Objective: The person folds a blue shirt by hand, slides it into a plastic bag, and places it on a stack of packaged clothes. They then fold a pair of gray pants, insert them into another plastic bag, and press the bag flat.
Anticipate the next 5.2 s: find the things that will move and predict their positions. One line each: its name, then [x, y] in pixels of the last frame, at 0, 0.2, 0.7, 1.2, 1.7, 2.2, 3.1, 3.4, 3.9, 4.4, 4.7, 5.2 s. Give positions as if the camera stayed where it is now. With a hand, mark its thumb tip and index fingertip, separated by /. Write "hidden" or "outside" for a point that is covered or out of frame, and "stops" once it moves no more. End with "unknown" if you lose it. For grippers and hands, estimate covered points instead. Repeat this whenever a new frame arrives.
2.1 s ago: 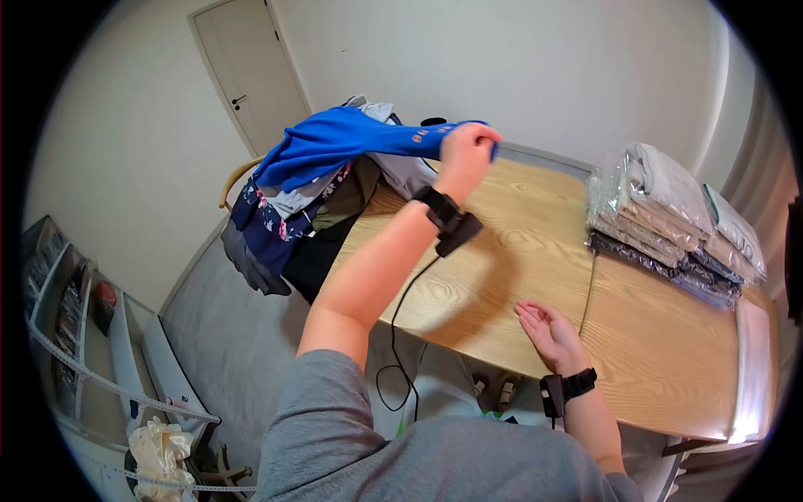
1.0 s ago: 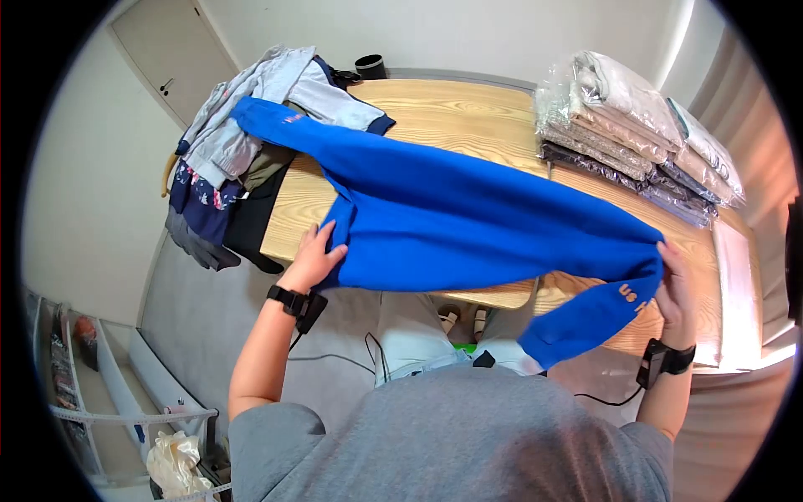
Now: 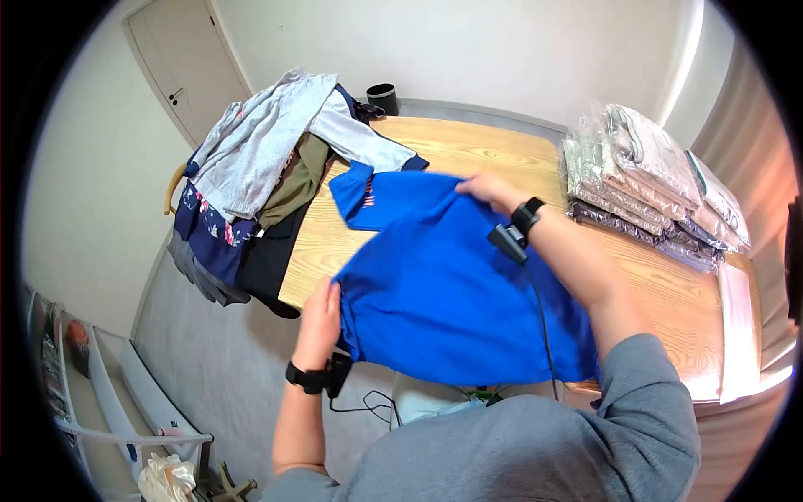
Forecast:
blue sweatshirt: [452, 289] [467, 261] [473, 270] [479, 260] [471, 219] [486, 269] [491, 306] [482, 290] [466, 276] [488, 272] [476, 285] [457, 263]
left hand: [336, 282]/[338, 281] [356, 245]/[345, 236] [359, 252]/[342, 227] [330, 231]/[328, 233] [310, 180]/[312, 175] [392, 306]/[383, 293] [355, 345]/[356, 339] [349, 351]/[353, 336] [347, 347]/[348, 334] [364, 328]/[365, 320] [370, 329]/[370, 317] [327, 326]/[323, 316]
right hand: [455, 184]/[459, 189] [512, 126]/[510, 125] [509, 170]/[524, 178] [538, 138]/[533, 139] [544, 95]/[551, 69] [628, 296]/[626, 291] [623, 370]/[624, 368] [573, 200]/[572, 198] [518, 152]/[516, 159] [496, 137]/[501, 118] [422, 205]/[430, 196] [425, 215]/[413, 212]

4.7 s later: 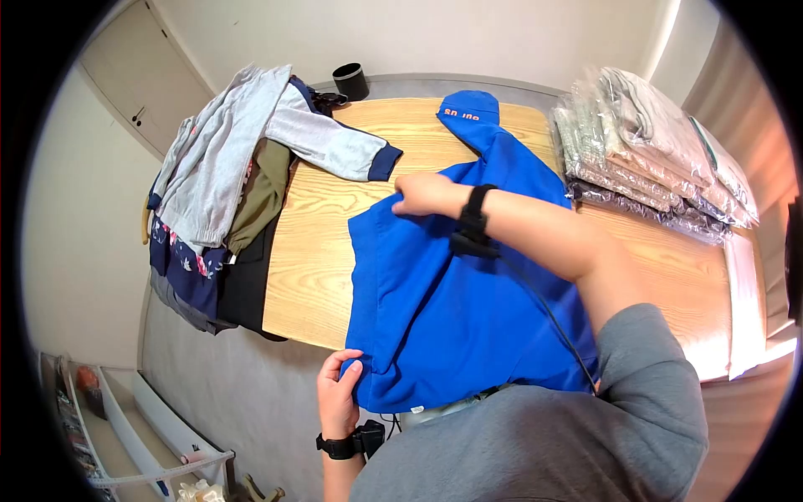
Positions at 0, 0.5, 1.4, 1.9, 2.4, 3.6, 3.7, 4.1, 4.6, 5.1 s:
blue sweatshirt: [470, 295] [447, 268] [450, 271] [456, 272] [456, 287] [438, 337] [438, 334] [436, 293] [453, 267] [488, 287]
left hand: [359, 361]/[358, 348] [315, 358]/[309, 347] [334, 223]/[336, 228] [268, 334]/[268, 326] [341, 361]/[344, 342] [317, 390]/[311, 373] [316, 395]/[318, 387] [286, 345]/[299, 339] [350, 356]/[343, 332] [506, 308]/[517, 299]
right hand: [399, 205]/[407, 192] [401, 230]/[388, 225] [556, 344]/[559, 331] [577, 335]/[590, 329] [585, 364]/[592, 358] [619, 369]/[604, 365] [615, 368]/[601, 373] [604, 261]/[591, 267] [556, 348]/[568, 339] [545, 349]/[531, 346]

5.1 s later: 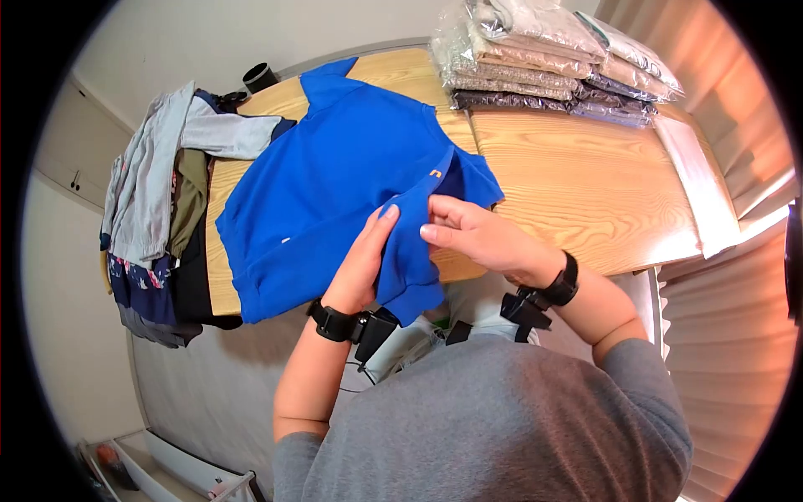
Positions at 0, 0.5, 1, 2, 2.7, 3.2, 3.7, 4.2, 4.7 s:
blue sweatshirt: [358, 188] [381, 174] [374, 179] [368, 180] [358, 185] [346, 190] [333, 194] stops
left hand: [388, 207]/[407, 202] [328, 142]/[330, 116] [361, 172]/[347, 142] [267, 170]/[253, 148] [227, 187]/[235, 147] [244, 306]/[254, 281] [246, 308]/[256, 286] [245, 290]/[239, 279] [239, 297]/[239, 275]
right hand: [421, 224]/[413, 229] [485, 165]/[477, 166] [477, 161]/[477, 167] [481, 180]/[480, 166] [487, 170]/[494, 161] [485, 169]/[483, 161] stops

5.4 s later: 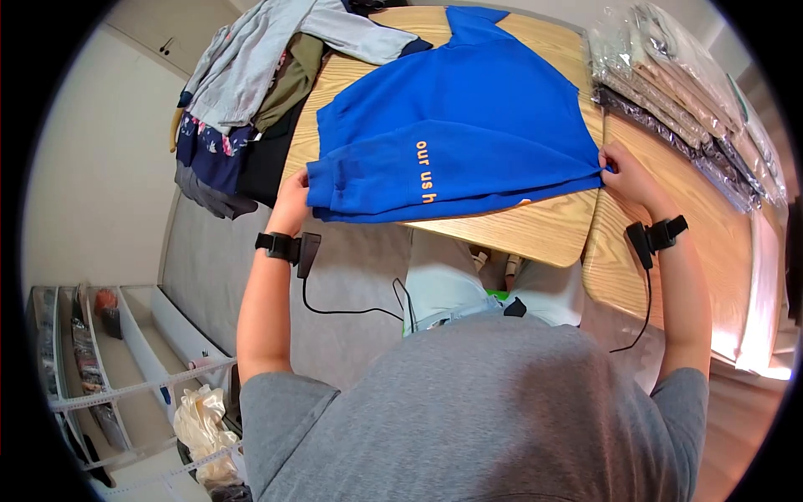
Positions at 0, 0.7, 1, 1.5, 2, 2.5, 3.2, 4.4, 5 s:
blue sweatshirt: [454, 125] [462, 128] [462, 131] [460, 129] [481, 124] [469, 92] [452, 124] [475, 136] [506, 100]
left hand: [327, 181]/[329, 169] [326, 212]/[349, 185] [318, 192]/[336, 171] [316, 229]/[336, 190] [416, 189]/[406, 153] [286, 160]/[284, 127] [346, 99]/[344, 83] [320, 114]/[338, 103] [419, 52]/outside
right hand: [605, 169]/[606, 163] [603, 172]/[605, 163] [603, 171]/[606, 163] [610, 177]/[606, 159] [498, 181]/[504, 142] [629, 130]/[617, 99] [473, 27]/[494, 21] [525, 48]/[539, 51] [488, 50]/[464, 29]

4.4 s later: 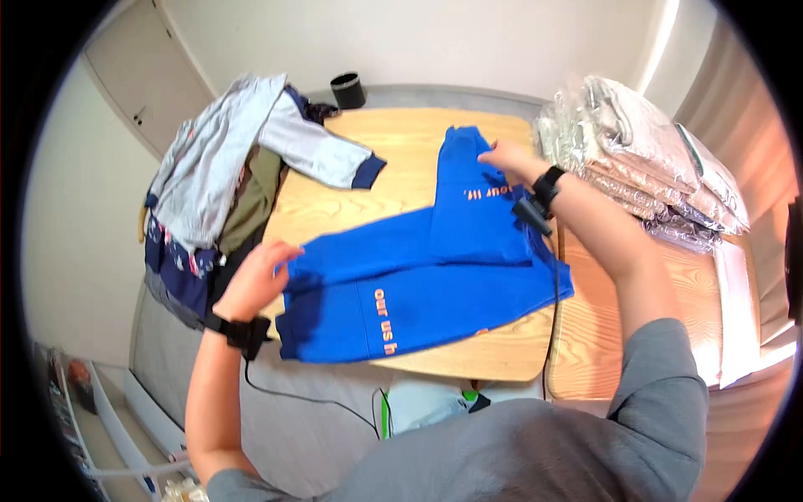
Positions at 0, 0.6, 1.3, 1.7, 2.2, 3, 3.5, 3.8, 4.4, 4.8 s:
blue sweatshirt: [433, 270] [461, 267] [451, 270] [428, 279] [408, 283] [378, 310] [377, 304] [378, 303] [383, 307] [387, 293]
left hand: [282, 263]/[299, 252] [373, 228]/[404, 166] [409, 384]/[398, 368] [353, 338]/[345, 303] [273, 260]/[274, 255] [271, 264]/[270, 243] [279, 278]/[285, 268] [286, 300]/[302, 288] [297, 300]/[304, 284] [308, 299]/[313, 285]
right hand: [477, 157]/[490, 156] [442, 212]/[417, 183] [525, 204]/[508, 190] [519, 190]/[520, 194] [515, 190]/[521, 190] [344, 209]/[337, 220] [361, 189]/[354, 202] [348, 192]/[346, 199] [378, 285]/[363, 266] [394, 223]/[400, 216]

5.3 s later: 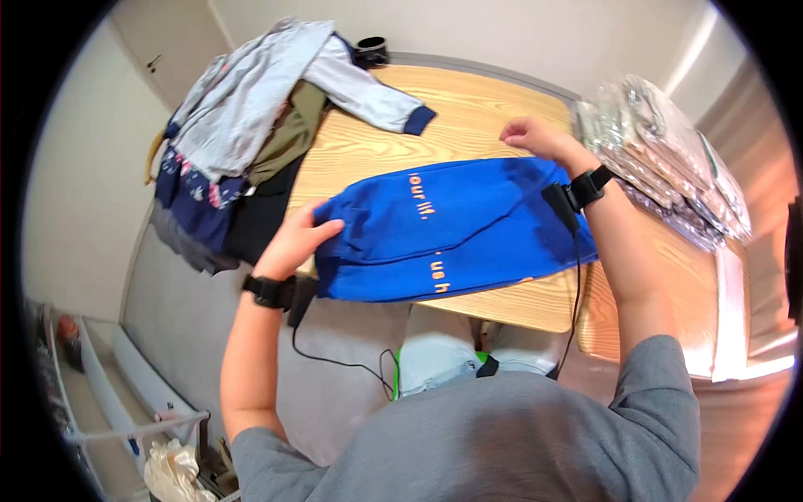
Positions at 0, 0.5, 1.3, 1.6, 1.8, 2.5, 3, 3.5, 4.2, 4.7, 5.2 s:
blue sweatshirt: [452, 230] [461, 227] [447, 227] [450, 232] [450, 248] [441, 251] [444, 254] [497, 239] [501, 235] [501, 230] [507, 227]
left hand: [342, 222]/[345, 204] [336, 210]/[343, 201] [328, 213]/[315, 238] [338, 231]/[335, 237] [333, 261]/[336, 266] [317, 282]/[318, 275] [322, 284]/[335, 274] [410, 186]/[423, 200] [474, 282]/[481, 235] [455, 185]/[451, 156] [467, 188]/[456, 168]
right hand: [505, 138]/[504, 138] [551, 157]/[555, 161] [540, 149]/[545, 138] [429, 255]/[416, 221] [524, 306]/[514, 266] [403, 254]/[409, 221] [387, 287]/[383, 254] [470, 222]/[430, 223] [535, 243]/[529, 244] [501, 256]/[523, 228] [509, 259]/[510, 239]

